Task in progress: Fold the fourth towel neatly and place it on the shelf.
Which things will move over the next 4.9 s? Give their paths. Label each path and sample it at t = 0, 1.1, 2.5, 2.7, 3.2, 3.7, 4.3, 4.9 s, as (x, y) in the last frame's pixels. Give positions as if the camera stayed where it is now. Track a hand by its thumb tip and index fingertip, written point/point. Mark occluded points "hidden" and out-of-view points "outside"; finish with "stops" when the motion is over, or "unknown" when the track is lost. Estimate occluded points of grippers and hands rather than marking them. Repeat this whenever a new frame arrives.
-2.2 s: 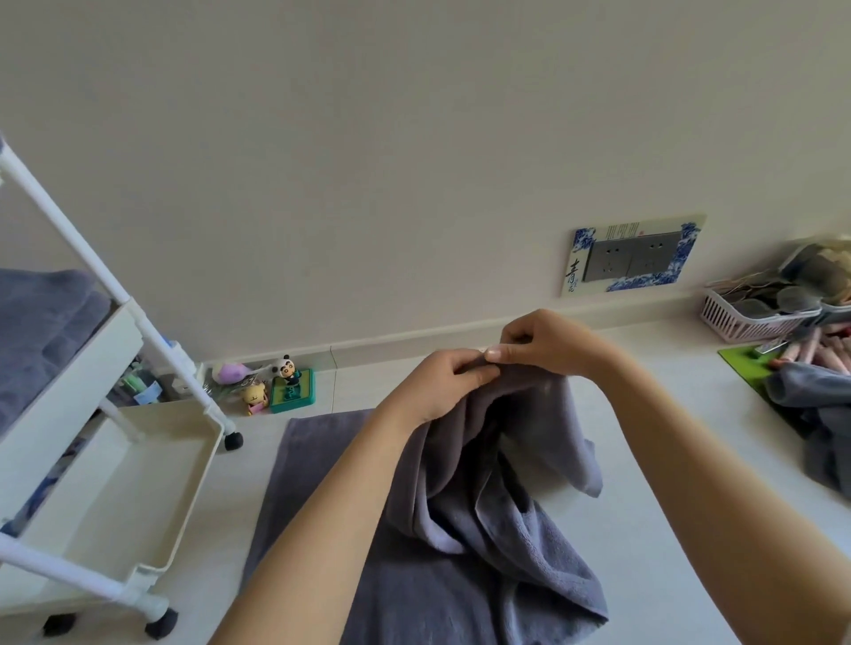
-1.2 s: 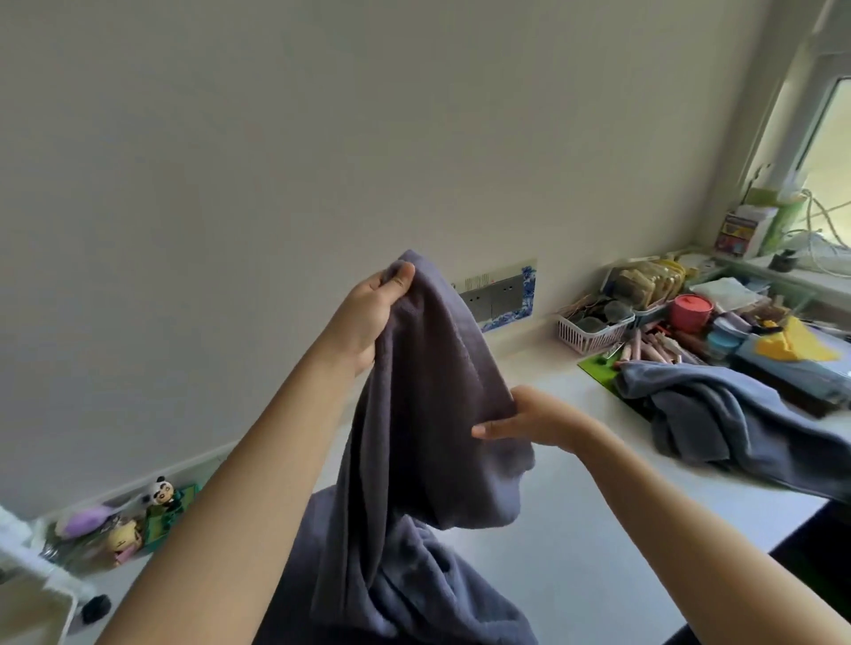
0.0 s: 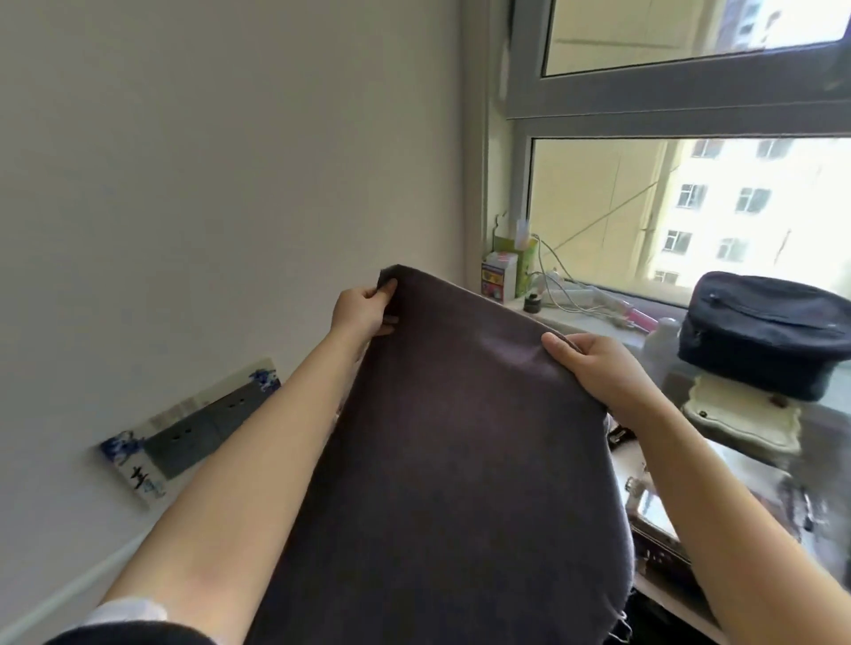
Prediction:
gray-purple towel: (452, 499) outside outside outside outside outside outside outside
left hand: (394, 281)/(395, 294) (165, 420)/(197, 425) outside outside outside outside outside outside
right hand: (543, 334)/(540, 363) (264, 490)/(272, 534) outside outside outside outside outside outside

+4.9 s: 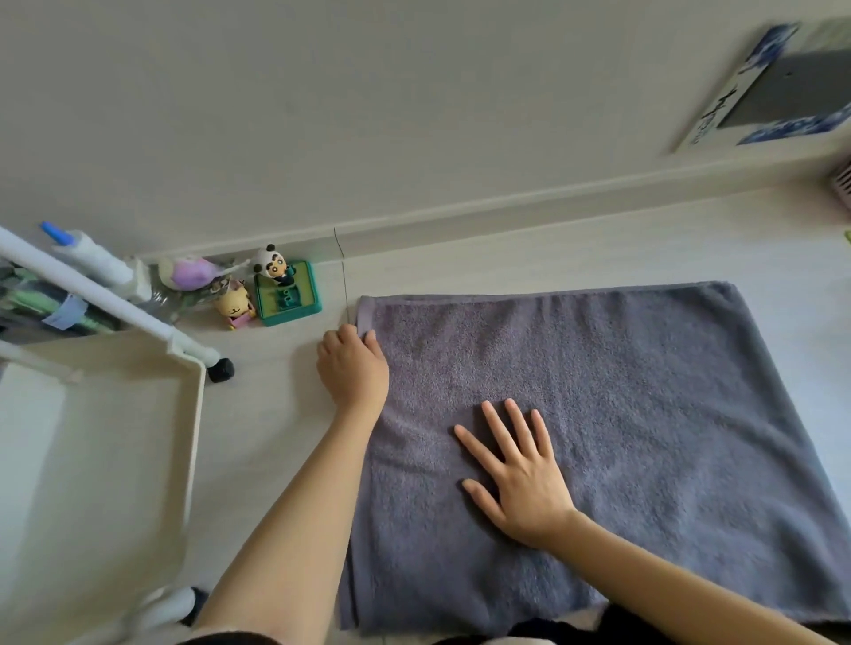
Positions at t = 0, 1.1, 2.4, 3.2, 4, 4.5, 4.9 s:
gray-purple towel: (572, 439) (574, 418) (574, 418) (574, 418) (557, 415) (604, 422) (592, 396)
left hand: (365, 335)/(354, 344) (475, 358)/(465, 315) (579, 354)/(563, 310) (599, 445)/(560, 391) (643, 443)/(584, 409) (575, 449)/(537, 400) (591, 452)/(542, 407)
right hand: (464, 478)/(463, 423) (506, 368)/(504, 334) (709, 308)/(716, 280) (749, 481)/(738, 436) (709, 387)/(683, 351) (712, 514)/(668, 415) (676, 399)/(670, 341)

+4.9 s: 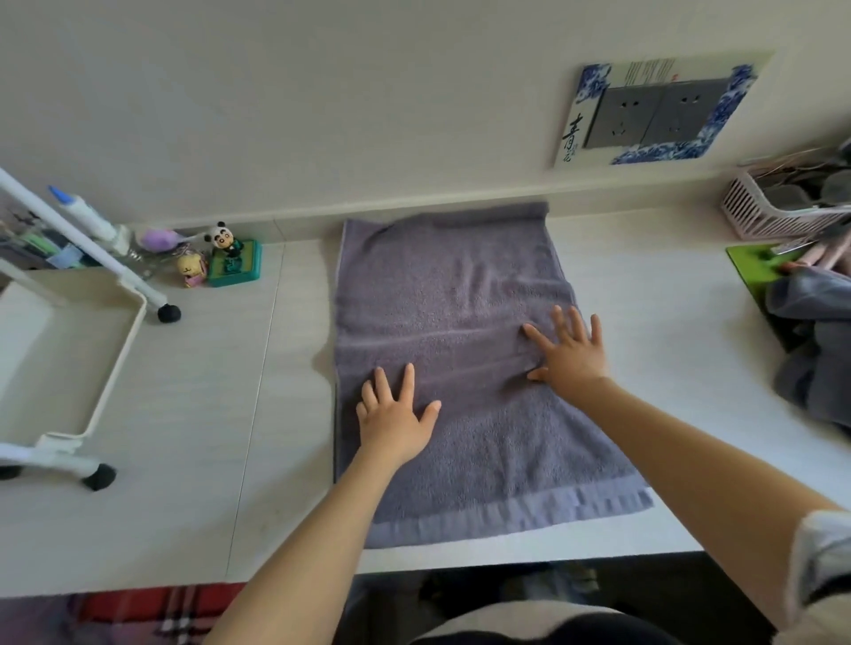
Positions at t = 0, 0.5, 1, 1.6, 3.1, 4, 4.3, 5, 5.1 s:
gray-purple towel: (465, 366) (467, 374) (467, 378) (465, 384) (460, 386) (458, 371) (456, 371) (454, 365) (454, 365)
left hand: (435, 400)/(406, 361) (449, 534)/(444, 512) (442, 533)/(443, 517) (459, 537)/(449, 515) (402, 402)/(379, 405) (378, 400)/(374, 390) (382, 397)/(376, 383) (443, 430)/(439, 390) (430, 427)/(427, 388)
right hand: (524, 367)/(527, 319) (508, 524)/(505, 501) (507, 524)/(508, 513) (508, 517)/(512, 521) (512, 390)/(524, 382) (513, 351)/(527, 353) (519, 341)/(525, 346) (470, 420)/(468, 390) (485, 408)/(486, 383)

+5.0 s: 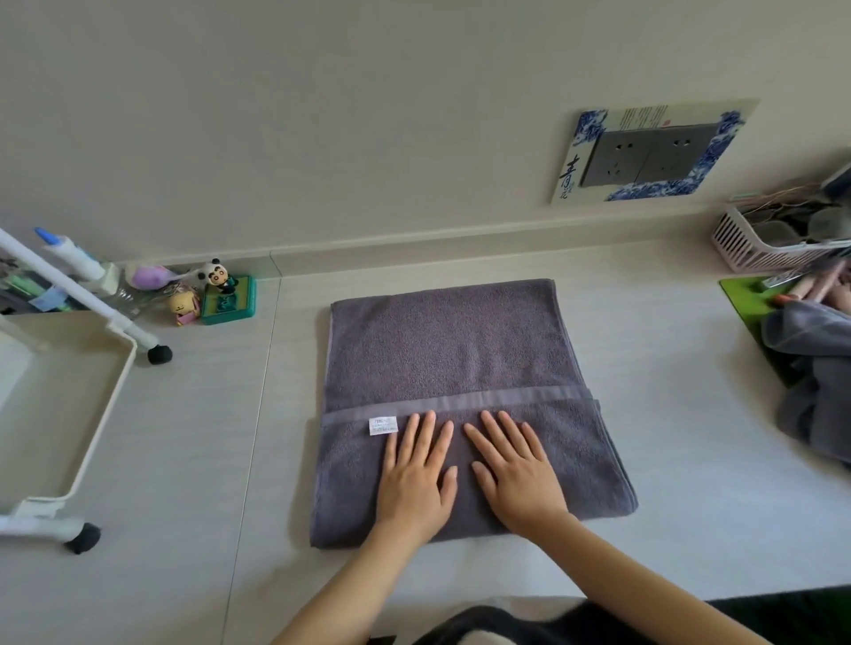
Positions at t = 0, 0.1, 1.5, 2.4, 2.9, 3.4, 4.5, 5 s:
gray-purple towel: (459, 406) (459, 406) (457, 410) (436, 444) (433, 428) (434, 424) (446, 412) (499, 407)
left hand: (449, 475)/(443, 432) (435, 472)/(431, 430) (412, 506)/(404, 498) (372, 381)/(366, 395) (374, 375)/(360, 379) (379, 410)/(366, 378) (376, 388)/(365, 389) (485, 354)/(442, 342)
right hand: (476, 465)/(472, 432) (492, 452)/(491, 423) (506, 500)/(515, 497) (454, 353)/(478, 373) (451, 364)/(464, 356) (462, 385)/(470, 358) (423, 380)/(423, 362) (582, 390)/(563, 396)

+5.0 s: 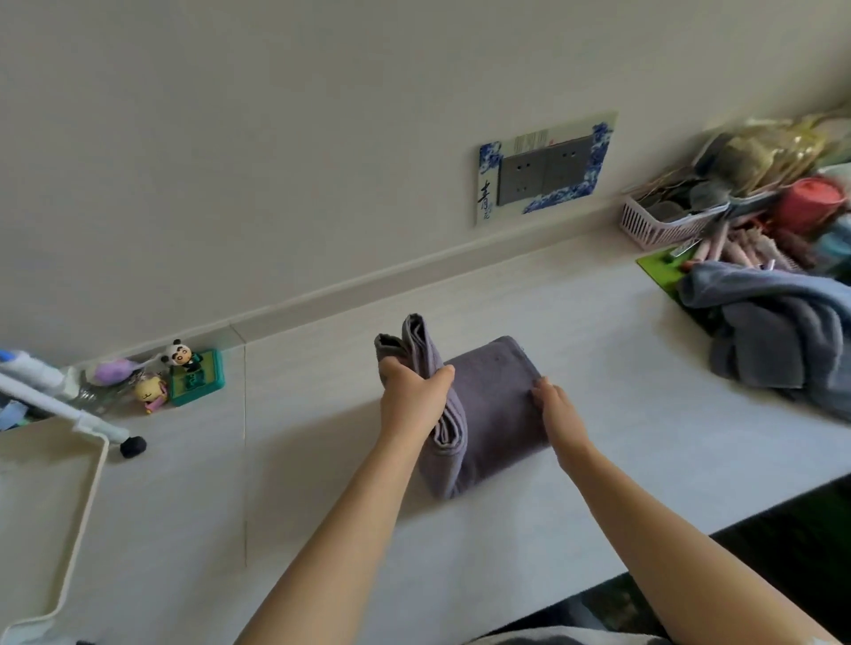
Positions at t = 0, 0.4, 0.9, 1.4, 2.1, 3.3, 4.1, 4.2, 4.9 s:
gray-purple towel: (472, 410) (485, 384) (489, 397) (488, 399) (463, 428) (39, 501) (26, 529) (26, 531) (12, 524)
left hand: (445, 363)/(406, 362) (526, 350)/(504, 343) (490, 376)/(470, 356) (497, 384)/(476, 357) (433, 425)/(421, 438) outside outside outside (124, 433)/(122, 421)
right hand: (541, 378)/(528, 388) (564, 357)/(530, 384) (542, 387)/(538, 384) (526, 383)/(516, 357) (487, 407)/(494, 412) (32, 456)/(12, 435) (23, 472)/outside (15, 472)/outside (155, 408)/(165, 390)

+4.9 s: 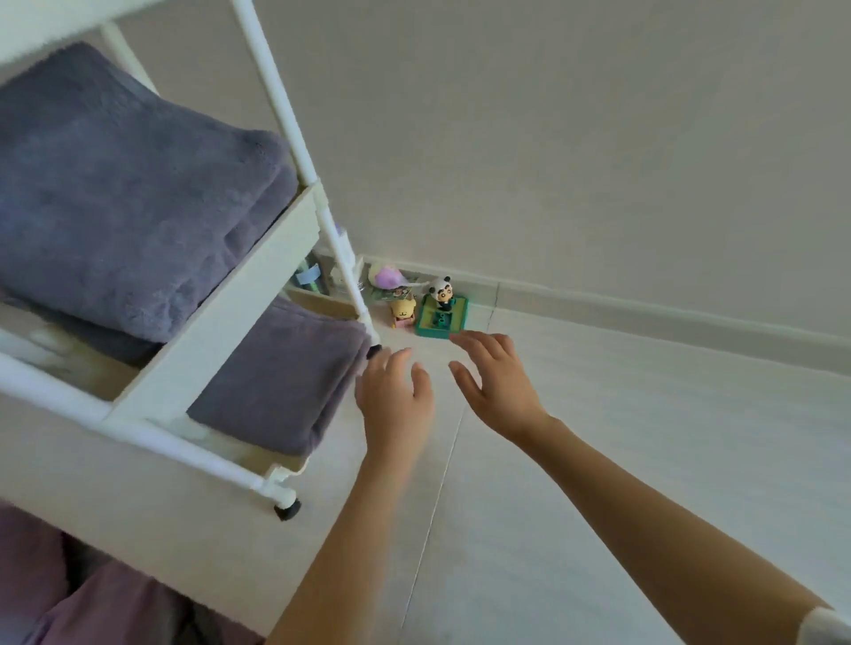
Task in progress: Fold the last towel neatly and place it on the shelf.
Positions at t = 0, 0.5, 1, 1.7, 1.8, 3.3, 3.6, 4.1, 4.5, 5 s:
gray-purple towel: outside outside outside outside outside outside outside (791, 636) (582, 556) (589, 550)
left hand: (413, 363)/(410, 346) (842, 497)/(843, 494) outside outside outside (663, 506)/(638, 472) (626, 474)/(605, 487) (591, 529)/(583, 543) (405, 481)/(404, 489) (465, 515)/(440, 468)
right hand: (452, 360)/(452, 337) outside outside outside outside (679, 463)/(651, 461) (631, 429)/(604, 421) (597, 369)/(598, 361) (462, 348)/(459, 341) (479, 446)/(494, 404)

